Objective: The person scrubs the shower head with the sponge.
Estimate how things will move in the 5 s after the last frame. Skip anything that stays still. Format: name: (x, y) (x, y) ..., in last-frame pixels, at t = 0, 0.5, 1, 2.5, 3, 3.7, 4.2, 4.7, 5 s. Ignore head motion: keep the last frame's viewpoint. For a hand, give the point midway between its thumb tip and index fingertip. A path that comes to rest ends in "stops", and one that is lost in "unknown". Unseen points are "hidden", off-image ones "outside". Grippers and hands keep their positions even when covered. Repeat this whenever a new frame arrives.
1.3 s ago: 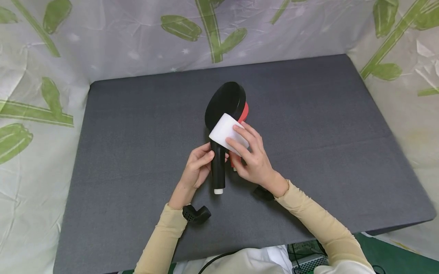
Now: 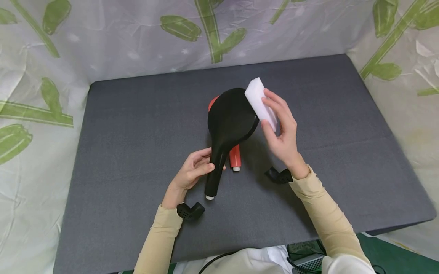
black shower head: (229, 129) (229, 126) (231, 128) (227, 134) (232, 127) (232, 125) (231, 121) (226, 116) (236, 124)
white sponge: (261, 104) (269, 114) (267, 108) (269, 110) (225, 137) (224, 134) (268, 103) (261, 122) (260, 128)
left hand: (216, 159) (213, 152) (213, 151) (208, 144) (209, 144) (209, 145) (210, 147) (209, 146) (220, 150)
right hand: (258, 110) (266, 117) (265, 112) (264, 111) (224, 147) (223, 145) (256, 115) (255, 128) (251, 138)

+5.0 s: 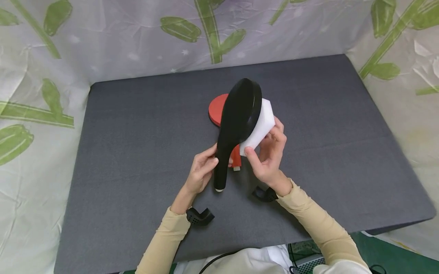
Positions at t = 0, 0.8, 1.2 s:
black shower head: (236, 124) (231, 136) (225, 129)
white sponge: (259, 127) (239, 109) (246, 116)
left hand: (219, 150) (227, 160) (223, 154)
right hand: (250, 138) (233, 121) (241, 120)

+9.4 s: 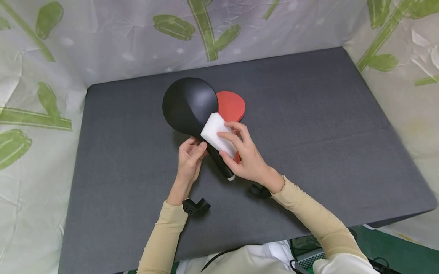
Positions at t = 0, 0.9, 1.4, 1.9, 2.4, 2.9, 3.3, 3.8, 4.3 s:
black shower head: (196, 119) (190, 116) (170, 113) (169, 115) (176, 116) (175, 119) (174, 117) (181, 122) (184, 124)
white sponge: (219, 135) (219, 136) (216, 158) (218, 160) (218, 158) (207, 180) (223, 165) (260, 140) (266, 141)
left hand: (203, 141) (196, 136) (178, 126) (176, 126) (180, 129) (181, 129) (176, 127) (180, 128) (182, 130)
right hand: (215, 146) (215, 140) (213, 166) (216, 169) (215, 163) (207, 185) (222, 173) (254, 145) (261, 142)

